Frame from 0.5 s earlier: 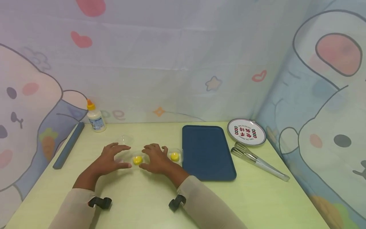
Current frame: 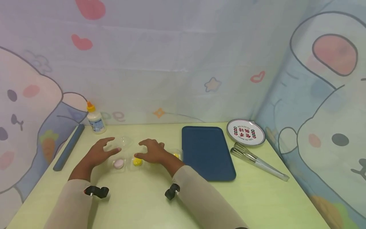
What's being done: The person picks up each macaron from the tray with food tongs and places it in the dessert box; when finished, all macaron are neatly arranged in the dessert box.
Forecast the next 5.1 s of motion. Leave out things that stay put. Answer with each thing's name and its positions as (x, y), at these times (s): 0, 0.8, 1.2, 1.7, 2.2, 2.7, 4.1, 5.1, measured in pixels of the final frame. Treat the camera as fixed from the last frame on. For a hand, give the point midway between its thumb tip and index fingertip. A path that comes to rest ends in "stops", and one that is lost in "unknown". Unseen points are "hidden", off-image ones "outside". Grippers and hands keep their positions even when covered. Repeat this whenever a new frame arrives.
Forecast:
clear plastic dessert box lid: (124, 142) (124, 142) (124, 141) (123, 140) (124, 141) (123, 144) (118, 148) (117, 159)
left hand: (121, 142) (121, 137) (120, 138) (119, 133) (119, 135) (120, 140) (116, 144) (116, 156)
right hand: (139, 147) (130, 140) (128, 139) (130, 135) (132, 134) (133, 136) (126, 144) (124, 156)

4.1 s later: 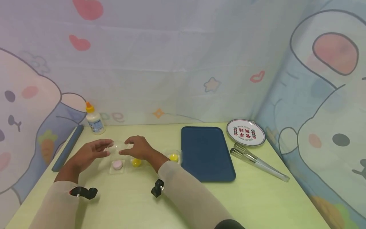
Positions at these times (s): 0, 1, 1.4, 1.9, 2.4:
clear plastic dessert box lid: (117, 149) (116, 160) (117, 162) stops
left hand: (115, 145) (115, 157) (115, 159) stops
right hand: (125, 145) (123, 156) (124, 159) stops

